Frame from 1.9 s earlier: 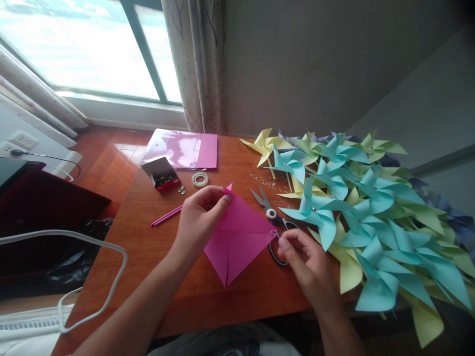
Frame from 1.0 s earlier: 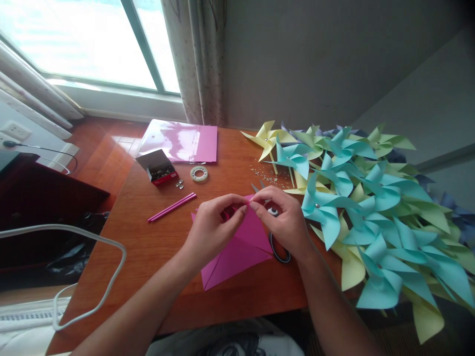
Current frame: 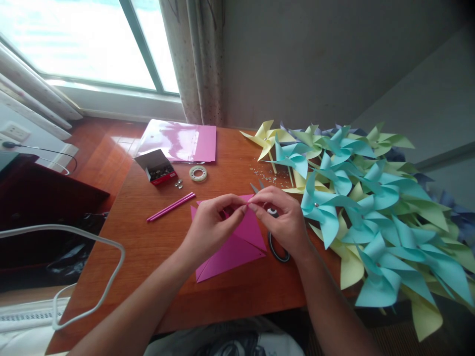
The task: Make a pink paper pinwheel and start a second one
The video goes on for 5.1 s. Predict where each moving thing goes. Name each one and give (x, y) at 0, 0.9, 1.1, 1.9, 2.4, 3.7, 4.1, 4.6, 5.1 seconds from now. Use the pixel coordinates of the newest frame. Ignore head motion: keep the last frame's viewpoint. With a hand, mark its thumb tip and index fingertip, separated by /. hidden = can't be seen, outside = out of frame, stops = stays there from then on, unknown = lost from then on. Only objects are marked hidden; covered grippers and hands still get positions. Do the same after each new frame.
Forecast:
right hand: (252, 204)/(249, 206) (251, 207)/(251, 212) (252, 206)/(252, 213) (259, 198)/(255, 196) (253, 202)/(252, 207) (251, 211)/(244, 209) (251, 212)/(241, 210) (251, 206)/(249, 206) (250, 206)/(249, 209)

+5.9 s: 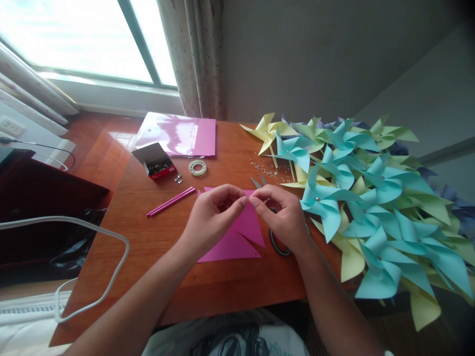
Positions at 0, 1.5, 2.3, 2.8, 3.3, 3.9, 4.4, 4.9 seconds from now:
pink paper square with diagonal slits: (233, 231) (235, 235) (238, 234) (235, 233) (235, 233) (236, 243) stops
left hand: (253, 201)/(248, 204) (248, 204)/(246, 208) (247, 202)/(247, 207) (243, 200)/(243, 202) (242, 199)/(244, 200) (247, 202)/(248, 205) stops
right hand: (252, 200)/(251, 204) (252, 202)/(252, 208) (253, 200)/(252, 205) (250, 202)/(244, 202) (250, 204)/(241, 198) (256, 197)/(252, 198) (254, 199)/(252, 204) (254, 200)/(252, 205)

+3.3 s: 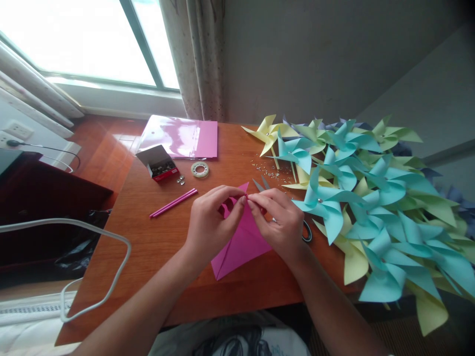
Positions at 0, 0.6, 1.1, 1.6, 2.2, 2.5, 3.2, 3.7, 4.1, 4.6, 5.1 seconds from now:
pink paper square with diagonal slits: (237, 234) (239, 244) (240, 245) (239, 246) (238, 244) (238, 246) stops
black and white handled scissors: (273, 207) (273, 207) (273, 207) (273, 207) (273, 207) (276, 206) (275, 214) (273, 218) (274, 218) (274, 218) (286, 206)
left hand: (244, 200)/(246, 201) (249, 203)/(251, 207) (252, 204)/(252, 209) (251, 205)/(252, 210) (251, 203)/(251, 208) (251, 203)/(250, 209) (253, 205)/(252, 208) (253, 207)/(259, 209) (252, 210)/(261, 210) (254, 209)/(261, 212) (257, 208)/(256, 214)
right hand: (252, 205)/(243, 200) (258, 198)/(254, 199) (256, 201)/(254, 206) (256, 201)/(254, 206) (285, 233)/(292, 220) (281, 230)/(290, 214) (275, 244)/(278, 212) (283, 240)/(282, 212) (283, 241)/(283, 213) (282, 243)/(283, 213) (284, 236)/(288, 211)

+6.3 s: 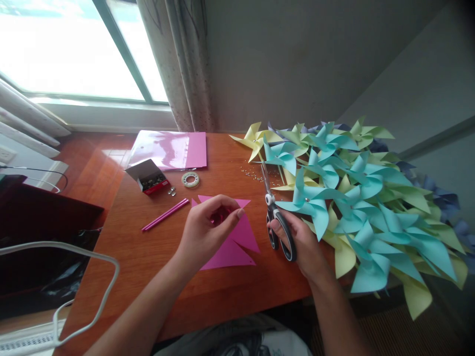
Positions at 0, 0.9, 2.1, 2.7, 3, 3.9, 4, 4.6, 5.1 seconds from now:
pink paper square with diagonal slits: (230, 239) (227, 240) (228, 237) (229, 240) (228, 241) (236, 214) (234, 214) (227, 232) (229, 234)
black and white handled scissors: (270, 201) (259, 202) (255, 202) stops
left hand: (244, 212)/(238, 216) (240, 214)/(234, 220) (241, 212)/(240, 213) (242, 212)/(240, 216) (240, 212)/(239, 218) (225, 194)/(226, 191) (224, 195)/(226, 190) (226, 194)/(224, 188) (228, 197)/(230, 192)
right hand: (270, 221)/(267, 218) (262, 224)/(269, 209) (243, 212)/(240, 206) (244, 214)/(241, 207) (244, 214)/(242, 212) (265, 202)/(265, 201) (262, 205)/(263, 204) (251, 223)/(253, 228) (251, 222)/(252, 228)

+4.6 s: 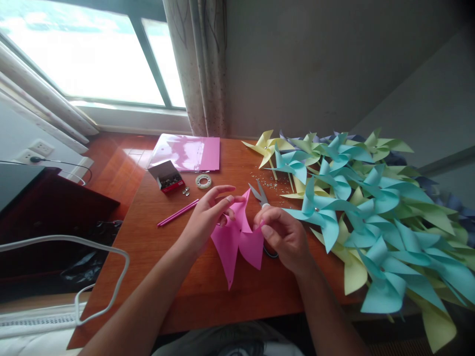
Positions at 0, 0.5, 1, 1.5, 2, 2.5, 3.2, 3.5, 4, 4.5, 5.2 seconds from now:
pink paper square with diagonal slits: (237, 233) (239, 235) (249, 225) (250, 236) (238, 230) (231, 239) (240, 251) stops
left hand: (238, 197)/(236, 191) (240, 200)/(241, 196) (244, 202)/(240, 198) (241, 201)/(237, 192) (238, 199)/(234, 195) (243, 205)/(239, 204) (254, 219)/(255, 223) (255, 219)/(256, 222) (255, 214)/(254, 219) (257, 216)/(254, 222) (258, 218)/(253, 220)
right hand: (261, 226)/(263, 231) (261, 225)/(262, 231) (279, 208)/(279, 210) (282, 210)/(280, 213) (274, 201)/(265, 208) (257, 214)/(255, 217) (258, 215)/(255, 215) (260, 217)/(257, 217) (260, 218)/(252, 217) (260, 213)/(255, 214) (258, 214)/(256, 217)

